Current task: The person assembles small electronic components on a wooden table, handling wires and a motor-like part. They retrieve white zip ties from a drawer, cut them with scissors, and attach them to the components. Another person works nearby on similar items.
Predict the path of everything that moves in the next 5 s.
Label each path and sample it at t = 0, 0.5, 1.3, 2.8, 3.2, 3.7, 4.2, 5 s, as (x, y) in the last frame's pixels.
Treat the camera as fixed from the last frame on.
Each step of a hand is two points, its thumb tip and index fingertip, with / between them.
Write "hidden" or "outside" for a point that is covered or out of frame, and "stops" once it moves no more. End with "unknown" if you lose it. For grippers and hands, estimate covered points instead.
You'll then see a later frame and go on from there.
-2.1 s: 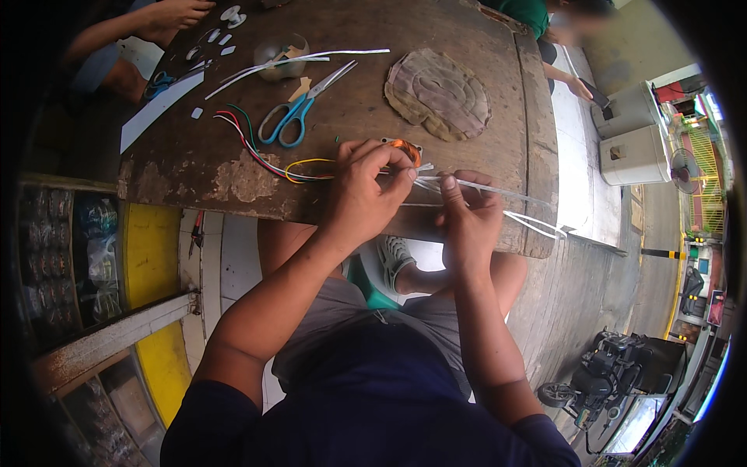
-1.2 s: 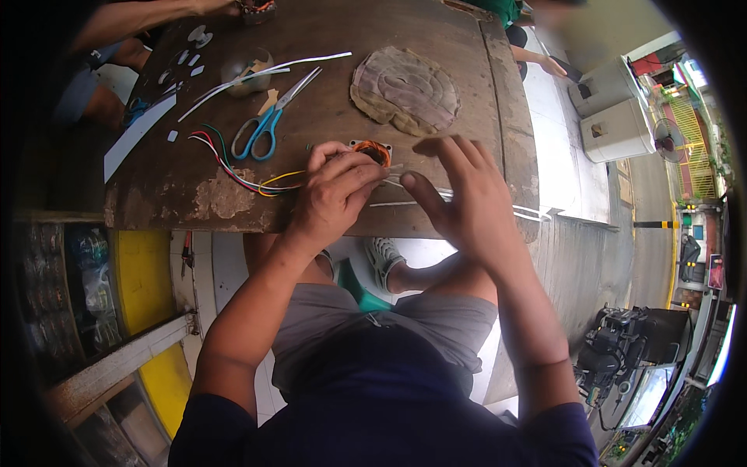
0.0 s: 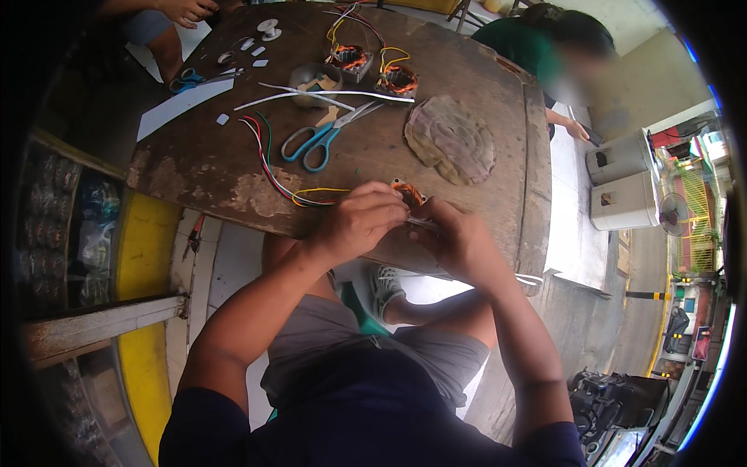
bunch of white sleeving tubes: (423, 224) (418, 223) (455, 251) (451, 234) (449, 230) (447, 237) (445, 268) (435, 286)
small piece of tan tape: (326, 118) (326, 118) (326, 118) (407, 247) hidden hidden hidden hidden
left hand: (398, 222)/(405, 217) (395, 221)/(397, 219) (396, 227)/(400, 224) (392, 220)/(388, 216) (392, 220)/(386, 214) (395, 225)/(396, 221) (376, 202)/(382, 203) (382, 209)/(386, 203)
right hand: (419, 233)/(422, 218) (408, 234)/(414, 208) (350, 131)/(362, 130) (423, 243)/(418, 229) (412, 225)/(412, 218) (412, 237)/(417, 226) (402, 220)/(406, 198) (402, 229)/(397, 214)

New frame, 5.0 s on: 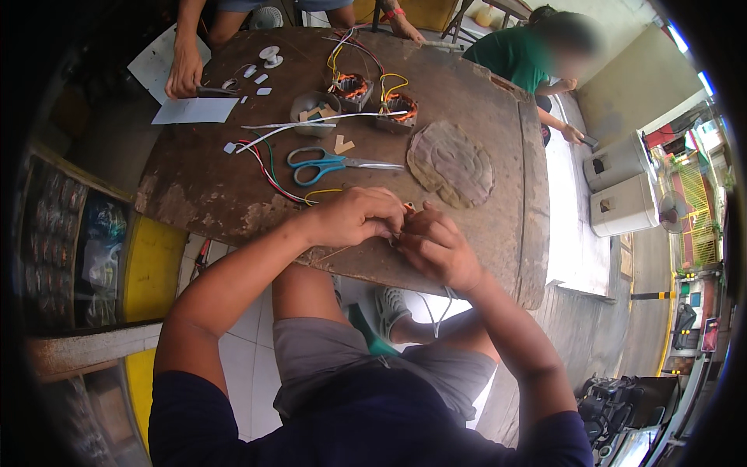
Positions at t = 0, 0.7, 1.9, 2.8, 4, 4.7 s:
copper-wound motor stator with colored wires: (406, 216) (407, 210) (403, 220) (404, 218) (404, 218) (394, 236)
bunch of white sleeving tubes: (441, 306) (434, 307) (423, 314) (419, 317) (417, 318) hidden
left hand: (387, 234)/(391, 229) (385, 213)/(394, 214) (197, 393)/(196, 397) (361, 256)/(359, 253) (362, 249)/(356, 214) (245, 296)/(241, 288)
right hand: (408, 253)/(402, 239) (403, 239)/(402, 228) (403, 245)/(401, 236) (406, 245)/(403, 232) (399, 243)/(401, 231) (388, 260)/(394, 254)

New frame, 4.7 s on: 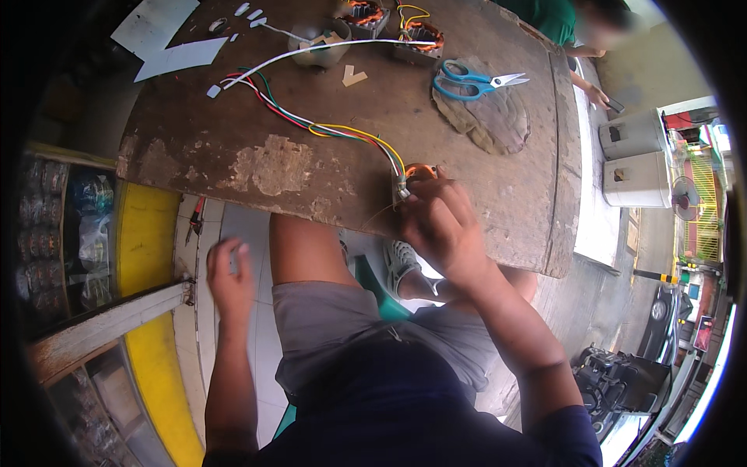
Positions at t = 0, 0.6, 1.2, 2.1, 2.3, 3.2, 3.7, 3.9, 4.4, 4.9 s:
left hand: (240, 255)/(236, 247) (383, 258)/(384, 260) (395, 272)/(395, 271) (177, 310)/(177, 311) (188, 338)/(187, 342) (368, 221)/(362, 219) (390, 207)/(376, 201) (386, 207)/(375, 200) (353, 178)/(356, 166) (136, 265)/(107, 252)
right hand: (408, 213)/(417, 206) (402, 226)/(413, 213) (394, 209)/(409, 208) (401, 198)/(415, 177) (404, 202)/(416, 175) (410, 188)/(420, 176) (413, 192)/(418, 179) (408, 196)/(417, 179) stops

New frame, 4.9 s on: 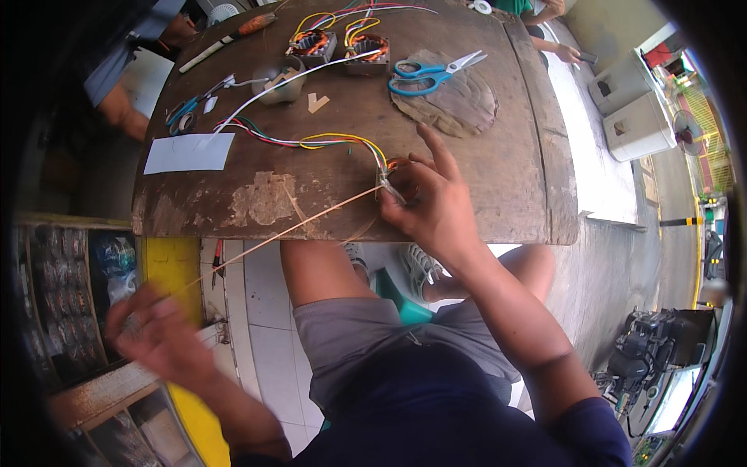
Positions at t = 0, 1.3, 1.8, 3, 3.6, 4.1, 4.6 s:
copper-wound motor stator with colored wires: (396, 179) (391, 205) (390, 197) (389, 199) (394, 197) stops
blue-handled scissors: (438, 72) (438, 72) (438, 72) (440, 74) (373, 214) (366, 305) (400, 284)
bunch of white sleeving tubes: hidden hidden hidden (409, 225) (398, 218) (426, 216) (426, 223)
left hand: (159, 301)/(132, 293) (387, 300)/(385, 302) (416, 289)/(413, 285) (415, 74)/(423, 65) (367, 274)/(360, 242) (379, 353)/(372, 300) (397, 332)/(395, 269)
right hand: (389, 197)/(397, 178) (400, 230)/(403, 214) (386, 224)/(395, 210) (413, 239)/(420, 205) (405, 221)/(406, 216) (421, 234)/(418, 212) (431, 228)/(439, 199)

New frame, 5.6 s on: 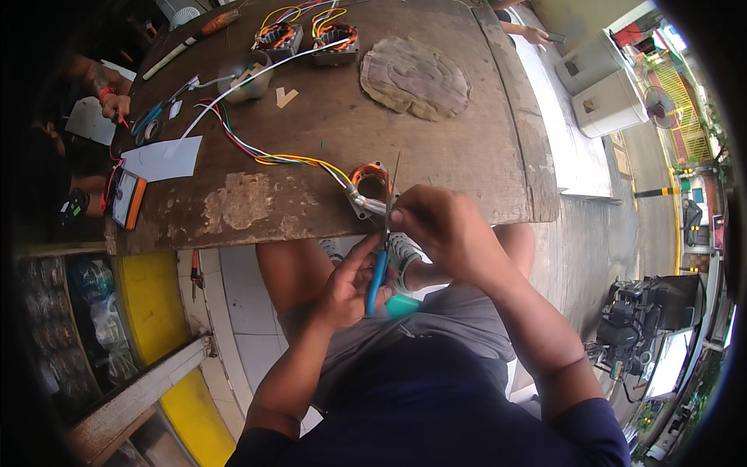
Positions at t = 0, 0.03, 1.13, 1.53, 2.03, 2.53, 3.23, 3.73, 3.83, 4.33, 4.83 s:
copper-wound motor stator with colored wires: (370, 189) (370, 188) (369, 192) (359, 196) (368, 189) (379, 180) (369, 180) (371, 180) (373, 180) (379, 175) (373, 178)
blue-handled scissors: (384, 245) (383, 245) (237, 153) stops
left hand: (390, 291)/(378, 232) (389, 291)/(377, 232) (357, 222)/(367, 211) (350, 222)/(357, 218) (354, 220)/(361, 221) (357, 211)/(371, 208) (248, 327)/(251, 333) (239, 352)/(240, 353) (231, 320)/(234, 319) (354, 228)/(346, 227) (383, 215)/(364, 217)
right hand: (399, 215)/(403, 211) (399, 216)/(403, 213) (393, 200)/(386, 181) (378, 222)/(379, 205) (384, 232)/(380, 218) (385, 211)/(385, 208) (377, 202)/(376, 194) (388, 202)/(375, 196) (389, 199)/(377, 194) (391, 197)/(390, 187) (391, 198)/(382, 192)

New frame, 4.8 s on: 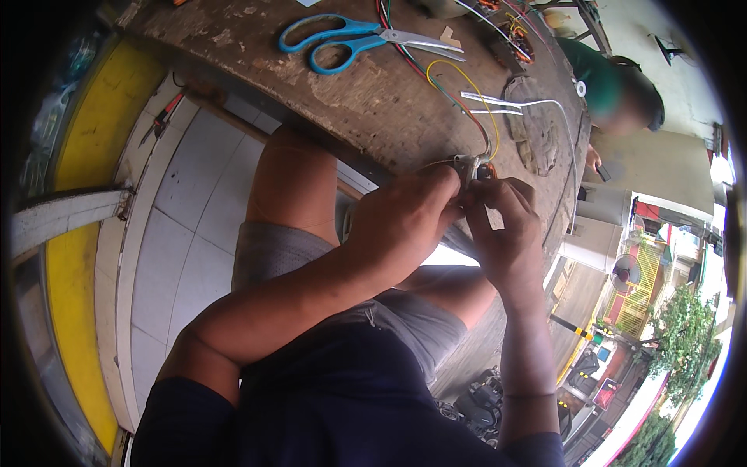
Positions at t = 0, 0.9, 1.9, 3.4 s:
copper-wound motor stator with colored wires: (473, 174) (469, 178) (467, 175) (453, 173)
left hand: (457, 209)/(446, 199) (443, 212)/(445, 201) (150, 298)/(147, 286) (422, 233)/(416, 229)
right hand: (471, 201)/(472, 191) (460, 202)/(471, 194) (458, 203)/(473, 191) (446, 209)/(455, 202)

